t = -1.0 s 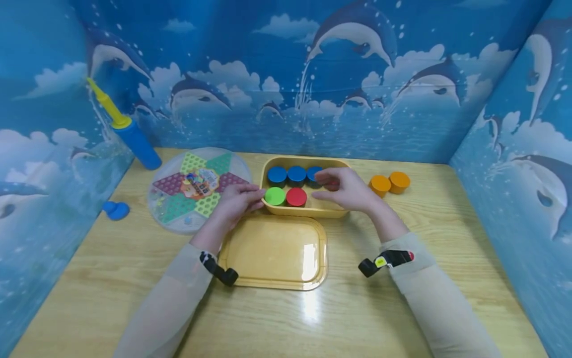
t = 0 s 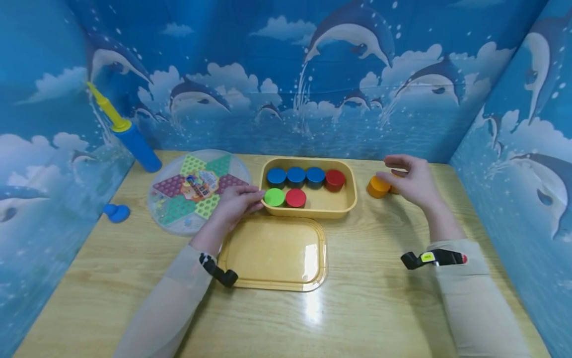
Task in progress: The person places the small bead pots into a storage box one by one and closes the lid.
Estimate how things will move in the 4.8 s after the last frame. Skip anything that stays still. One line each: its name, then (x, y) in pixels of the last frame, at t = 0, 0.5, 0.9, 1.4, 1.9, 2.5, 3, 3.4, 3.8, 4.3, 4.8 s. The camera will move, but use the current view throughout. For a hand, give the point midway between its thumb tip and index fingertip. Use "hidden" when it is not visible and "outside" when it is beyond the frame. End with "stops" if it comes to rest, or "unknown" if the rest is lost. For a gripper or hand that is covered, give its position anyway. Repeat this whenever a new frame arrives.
orange bead pot: (398, 182) (398, 182) (399, 182) (399, 182) (401, 176) (389, 165) (362, 171) (343, 178) (328, 186) (318, 197) (316, 199)
right hand: (381, 165) (397, 173) (397, 178) (397, 178) (400, 172) (387, 161) (359, 169) (341, 177) (326, 187) (316, 198) (317, 197)

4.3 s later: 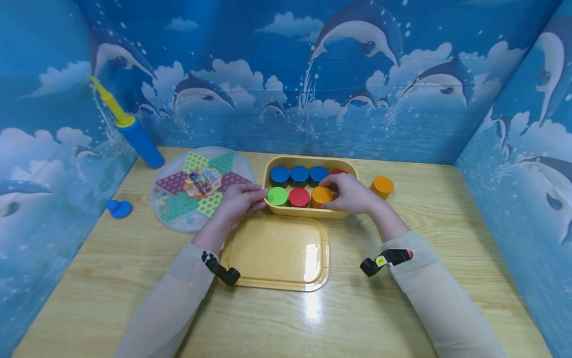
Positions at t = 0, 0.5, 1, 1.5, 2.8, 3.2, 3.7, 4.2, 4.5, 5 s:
orange bead pot: (382, 187) (382, 187) (382, 187) (382, 187) (383, 186) (383, 187) (386, 184) (385, 179) (376, 178) (355, 185)
right hand: (320, 198) (320, 196) (333, 189) (359, 179) (380, 184) (380, 184) (382, 182) (381, 175) (373, 176) (352, 184)

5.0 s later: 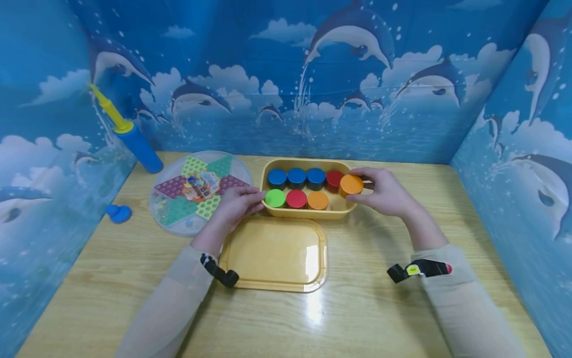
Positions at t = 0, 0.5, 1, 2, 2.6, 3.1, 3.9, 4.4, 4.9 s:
orange bead pot: (350, 186) (339, 191) (336, 196) (334, 205) stops
yellow storage box lid: (273, 254) (273, 254) (273, 254) (273, 254) (273, 254) (273, 254) (273, 253) (270, 252) (280, 224)
left hand: (263, 193) (263, 192) (263, 192) (256, 189) (222, 195) (216, 232) (221, 244) (219, 239) (219, 212)
right hand: (348, 185) (335, 193) (332, 198) (330, 190) (345, 199) (338, 233) (324, 247) (326, 249) (340, 228)

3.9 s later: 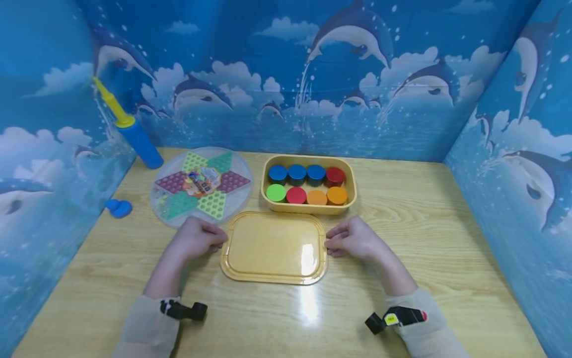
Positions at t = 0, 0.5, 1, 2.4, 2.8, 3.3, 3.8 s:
yellow storage box lid: (274, 247) (272, 246) (283, 218) (313, 163) (314, 164) (311, 168) (311, 169)
left hand: (223, 238) (222, 234) (222, 206) (253, 156) (263, 162) (269, 173) (270, 174)
right hand: (325, 241) (327, 243) (341, 222) (371, 175) (360, 166) (351, 176) (349, 178)

